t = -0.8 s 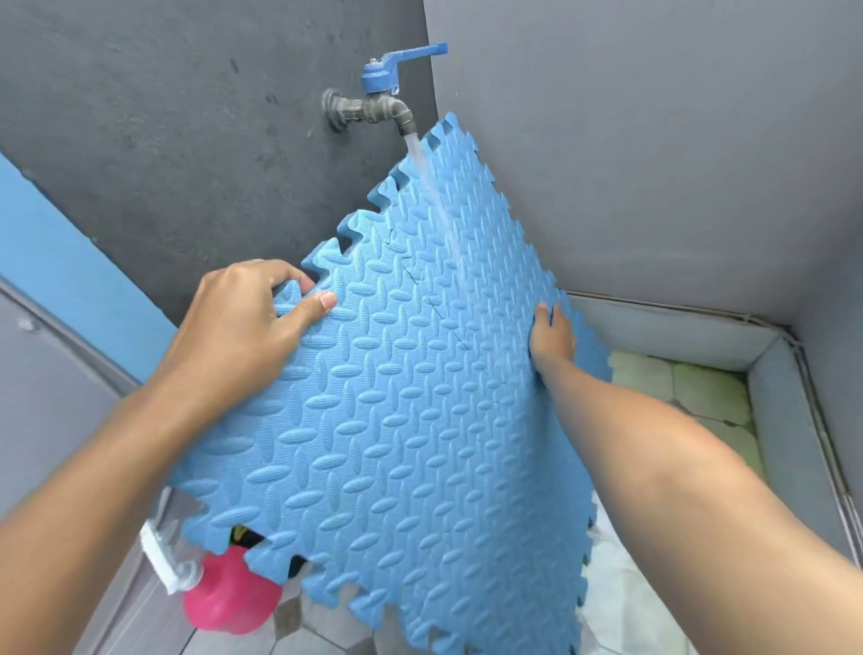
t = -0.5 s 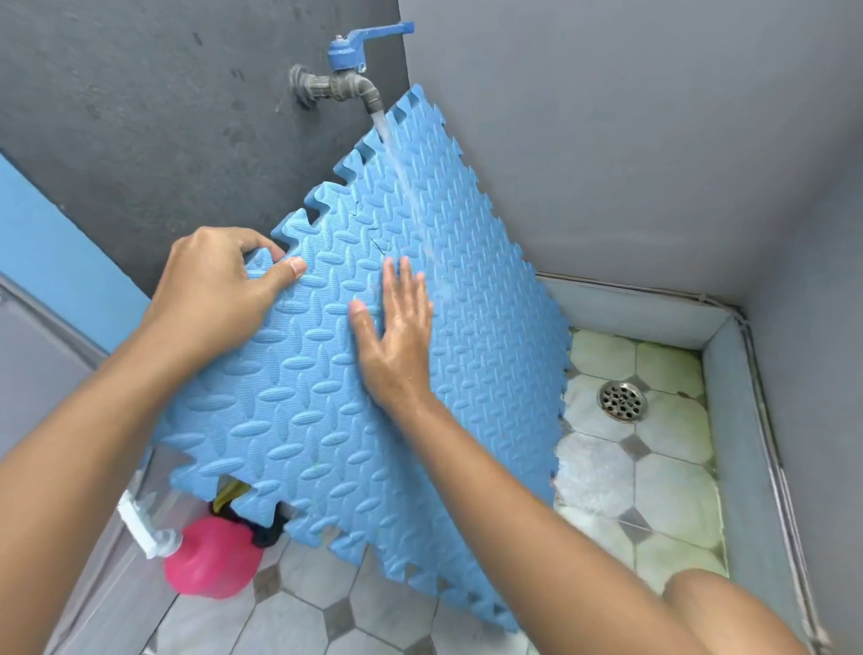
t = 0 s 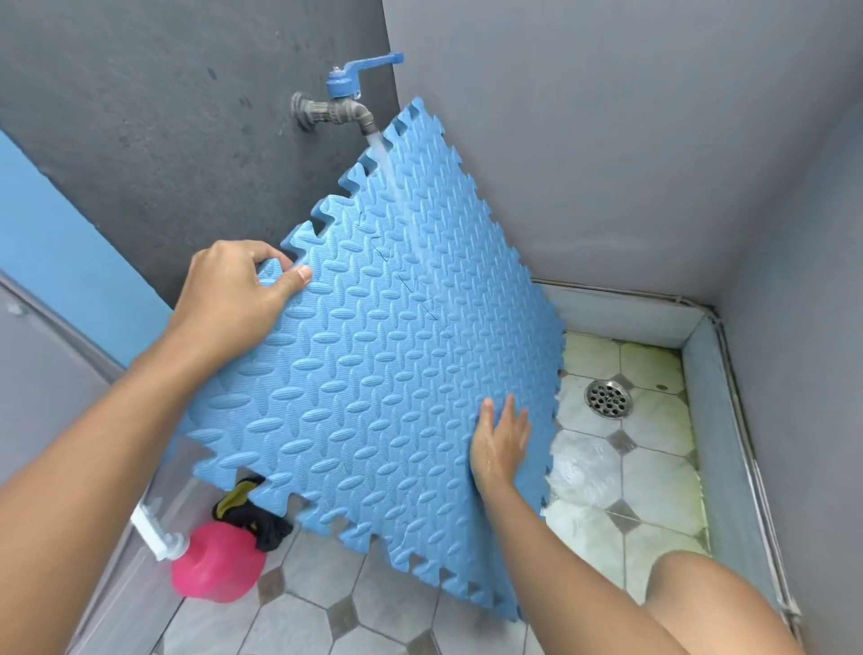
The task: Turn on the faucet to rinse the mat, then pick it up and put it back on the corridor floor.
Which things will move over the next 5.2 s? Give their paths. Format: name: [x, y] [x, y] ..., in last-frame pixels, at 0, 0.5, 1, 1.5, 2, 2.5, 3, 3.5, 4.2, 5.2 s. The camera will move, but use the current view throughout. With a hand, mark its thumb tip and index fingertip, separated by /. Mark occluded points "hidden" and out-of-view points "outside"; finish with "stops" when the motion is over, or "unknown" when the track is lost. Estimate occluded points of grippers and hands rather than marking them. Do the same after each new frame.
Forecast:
blue foam puzzle mat: [402, 362] [419, 389] [415, 382] [446, 375] [460, 385] outside hidden hidden hidden outside
left hand: [310, 263]/[295, 274] [312, 266]/[298, 282] [311, 266]/[299, 276] [326, 271]/[312, 278] [259, 261]/[253, 247] unknown
right hand: [486, 401]/[511, 396] [400, 45]/[389, 118] [378, 63]/[377, 93] [385, 56]/[399, 109] [550, 117]/[517, 122] unknown

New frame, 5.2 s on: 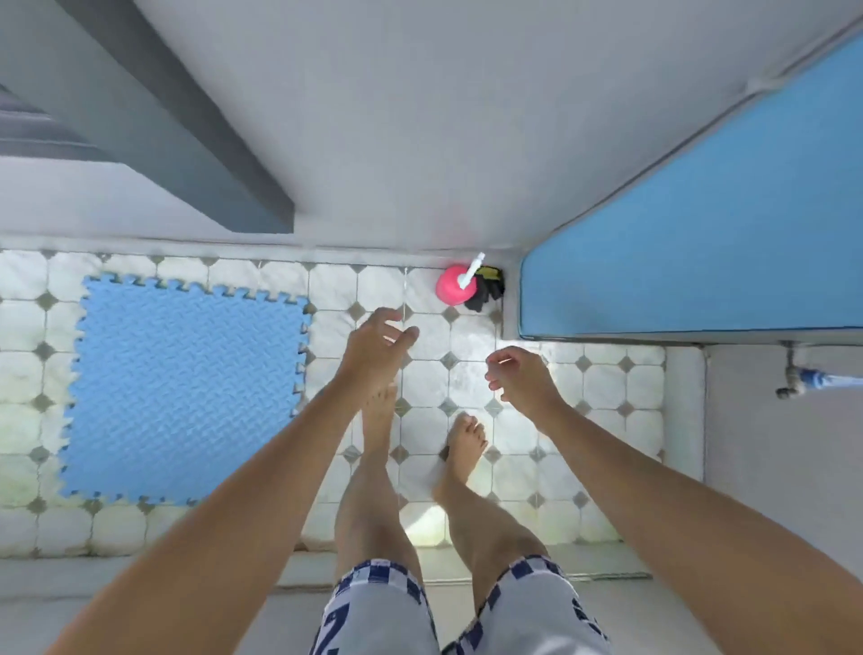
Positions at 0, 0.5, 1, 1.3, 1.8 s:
pink spray bottle: [457, 284] [458, 281] [443, 290] [457, 289] outside
black and yellow cleaning cloth: [487, 286] [487, 286] [483, 289] [531, 318] outside
left hand: [415, 329]/[404, 321] [465, 308]/[457, 276] [454, 311]/[451, 280] [479, 320]/[484, 259] outside
right hand: [494, 370]/[487, 369] [489, 305]/[485, 304] [480, 295]/[483, 298] [542, 334]/[541, 328] outside

